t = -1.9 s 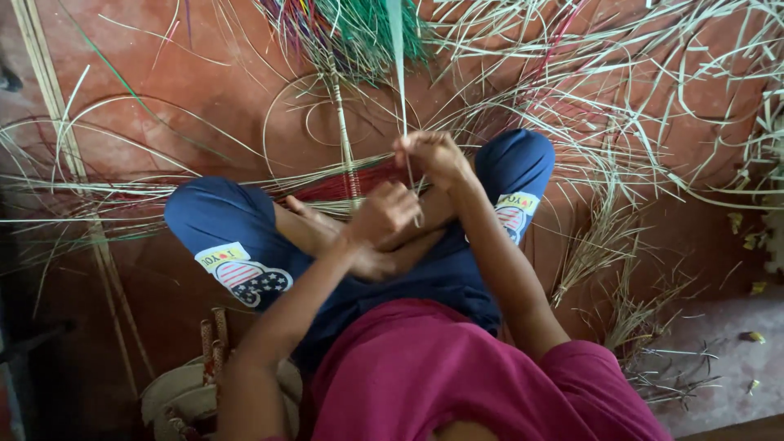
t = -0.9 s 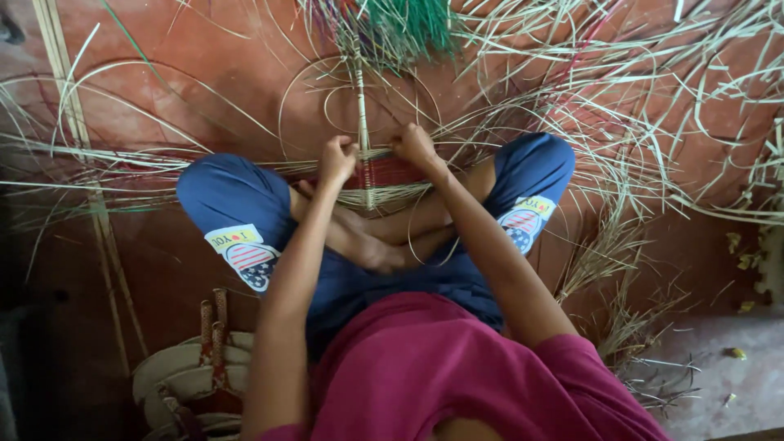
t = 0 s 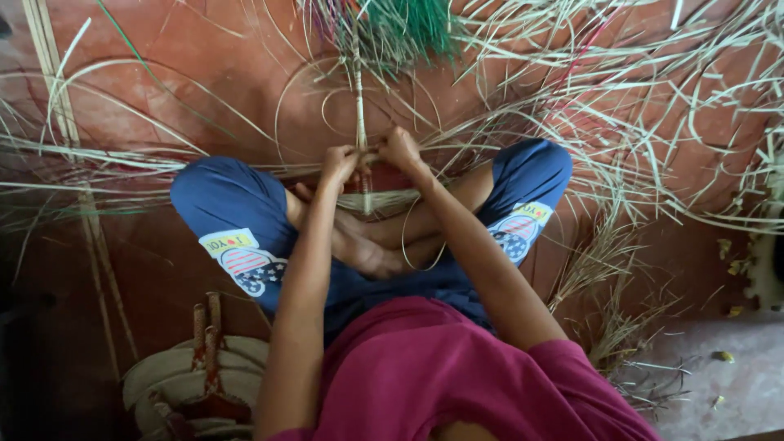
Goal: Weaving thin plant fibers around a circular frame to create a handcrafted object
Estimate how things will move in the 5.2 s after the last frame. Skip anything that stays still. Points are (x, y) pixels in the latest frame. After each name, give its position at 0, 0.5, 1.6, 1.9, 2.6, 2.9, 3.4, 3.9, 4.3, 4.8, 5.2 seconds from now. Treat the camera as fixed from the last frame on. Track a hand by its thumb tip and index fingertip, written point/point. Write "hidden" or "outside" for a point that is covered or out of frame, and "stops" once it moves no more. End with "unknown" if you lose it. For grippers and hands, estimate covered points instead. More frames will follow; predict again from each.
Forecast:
thin pale fiber strip: (405, 220) (410, 221) (193, 146) (157, 182) hidden hidden hidden hidden hidden hidden hidden
left hand: (364, 151)/(365, 151) (359, 153)/(359, 151) (1, 123)/outside (254, 115)/(256, 117) (267, 120)/(261, 116) (241, 115)/(234, 113) (351, 153)/(355, 150) (351, 156)/(354, 157) (363, 157)/(357, 162) (364, 129)/(367, 130) (387, 160)/(392, 157)
right hand: (376, 147)/(380, 142) (370, 151)/(372, 150) (377, 150)/(380, 148) (371, 145)/(375, 151) (370, 151)/(369, 147) (371, 150)/(368, 148) (373, 150)/(369, 147) (391, 120)/(392, 116) (386, 103)/(402, 89) (384, 132)/(386, 132) (471, 155)/(470, 158)

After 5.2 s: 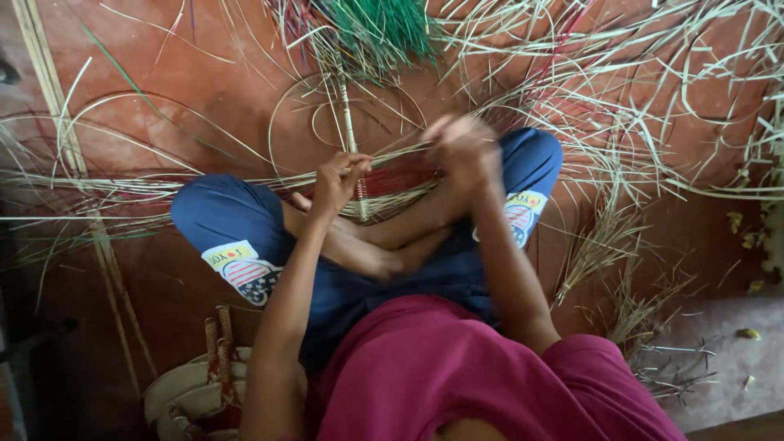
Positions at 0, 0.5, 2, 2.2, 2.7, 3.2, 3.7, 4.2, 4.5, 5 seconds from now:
thin pale fiber strip: (394, 151) (366, 165) (251, 151) (220, 159) (259, 138) (400, 162) (410, 153) (415, 169) (375, 162) (364, 165)
left hand: (370, 164)/(375, 160) (361, 170)/(364, 184) (302, 205)/(298, 204) (294, 213)/(292, 218) (180, 165)/(194, 168) (420, 176)/(421, 178) (435, 222)/(437, 225) (422, 237)/(424, 235) (345, 165)/(348, 160) (345, 159)/(350, 162)
right hand: (449, 151)/(449, 154) (374, 176)/(370, 170) (306, 204)/(303, 205) (320, 180)/(319, 178) (669, 87)/(684, 71) (399, 156)/(398, 142) (391, 116)/(387, 118) (376, 113)/(376, 111) (370, 157)/(379, 158) (365, 159)/(370, 161)

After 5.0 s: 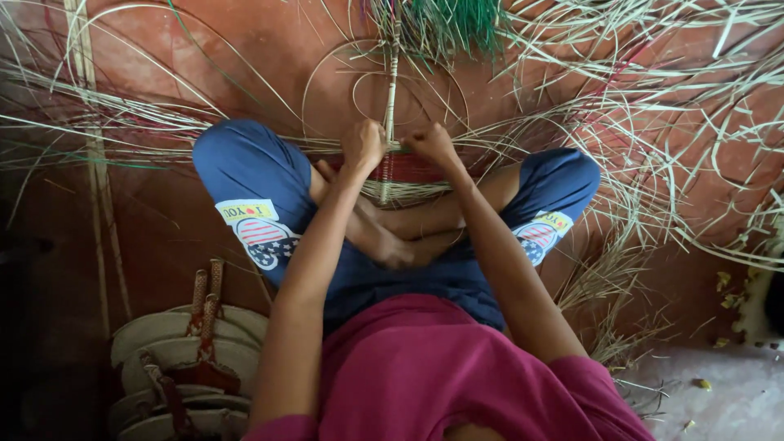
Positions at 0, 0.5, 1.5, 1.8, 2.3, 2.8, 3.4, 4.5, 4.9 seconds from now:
thin pale fiber strip: (398, 146) (388, 140) (339, 135) hidden hidden hidden hidden hidden hidden
left hand: (380, 136)/(384, 139) (377, 135)/(381, 130) (275, 100)/(272, 100) (361, 128)/(367, 132) (295, 104)/(293, 103) (370, 131)/(367, 125) (373, 138)/(379, 137) (380, 128)/(382, 130) (405, 124)/(405, 123)
right hand: (401, 140)/(405, 143) (392, 133)/(395, 134) (406, 135)/(396, 129) (401, 136)/(398, 127) (393, 135)/(402, 126) (390, 140)/(396, 128) (399, 140)/(396, 133) (467, 48)/(461, 49) (457, 96)/(454, 102)

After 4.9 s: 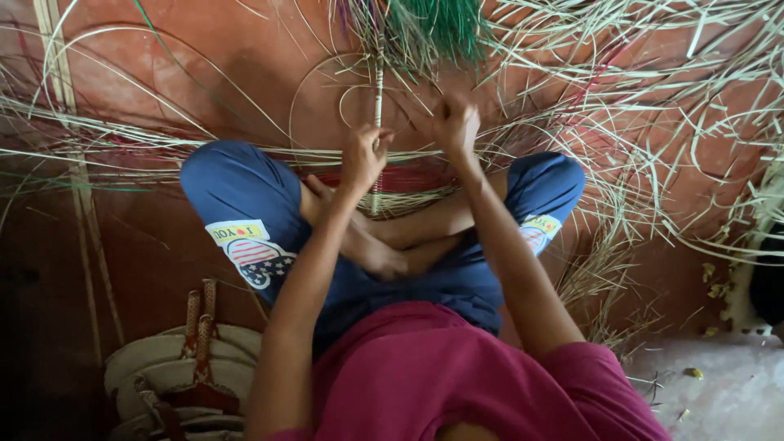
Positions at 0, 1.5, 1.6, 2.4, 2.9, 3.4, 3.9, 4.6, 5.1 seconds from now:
thin pale fiber strip: (416, 108) (404, 159) (403, 162) (349, 118) (404, 156) (392, 155) (387, 156) (388, 158) (379, 153)
left hand: (392, 134)/(392, 133) (406, 171)/(410, 179) (403, 170)/(409, 178) (30, 144)/(19, 126) (412, 172)/(411, 177) (362, 149)/(365, 150) (374, 144)/(376, 144) (377, 145)/(379, 147) (369, 145)/(374, 146)
right hand: (442, 104)/(440, 110) (420, 182)/(412, 170) (417, 177)/(411, 169) (655, 135)/(656, 120) (425, 164)/(404, 134) (401, 152)/(404, 152) (400, 148)/(399, 143) (396, 148)/(395, 145) (383, 147)/(386, 146)

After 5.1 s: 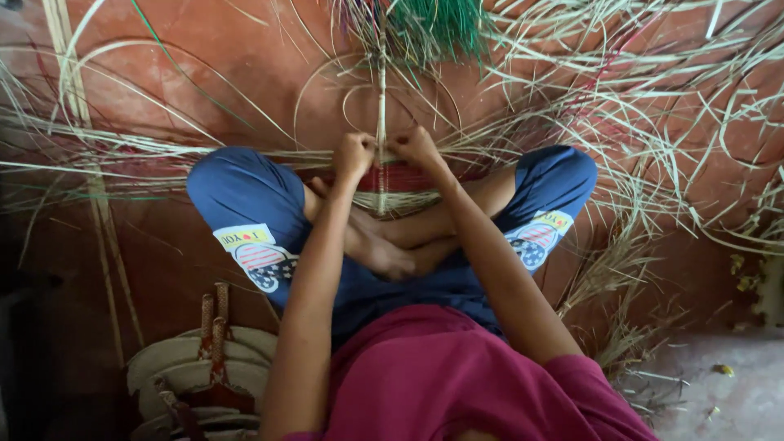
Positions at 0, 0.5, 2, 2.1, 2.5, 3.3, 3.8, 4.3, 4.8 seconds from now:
thin pale fiber strip: (382, 149) (377, 146) (103, 161) (98, 160) (96, 170) hidden hidden hidden hidden
left hand: (372, 142)/(377, 142) (368, 143)/(374, 143) (208, 100)/(205, 90) (187, 118)/(152, 79) (170, 189)/(150, 176) (119, 215)/(121, 213) (321, 117)/(326, 124) (359, 146)/(365, 145) (351, 147)/(354, 142)

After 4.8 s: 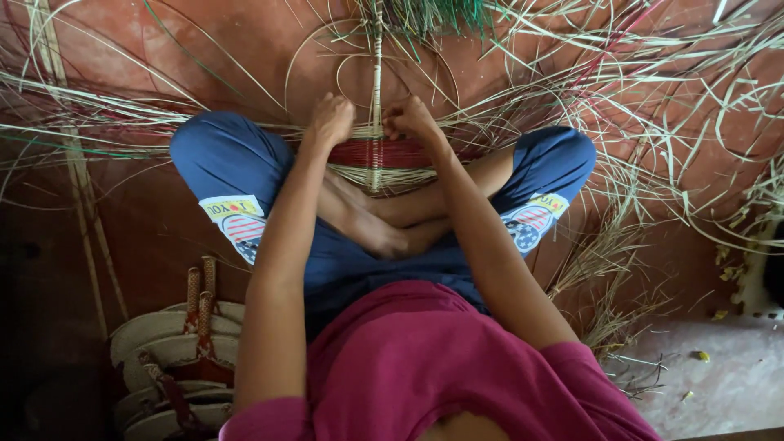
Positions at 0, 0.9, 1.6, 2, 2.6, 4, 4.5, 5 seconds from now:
left hand: (348, 124)/(351, 119) (366, 119)/(365, 123) (365, 118)/(364, 123) (366, 122)/(365, 126) (366, 123)/(366, 124) (371, 122)/(365, 122) (376, 121)/(372, 120) (376, 101)/(372, 110)
right hand: (387, 121)/(382, 121) (402, 132)/(416, 117) (635, 94)/(651, 64) (499, 93)/(495, 80) (389, 122)/(388, 120) (728, 78)/(738, 59) (447, 64)/(443, 58) outside/(442, 28)

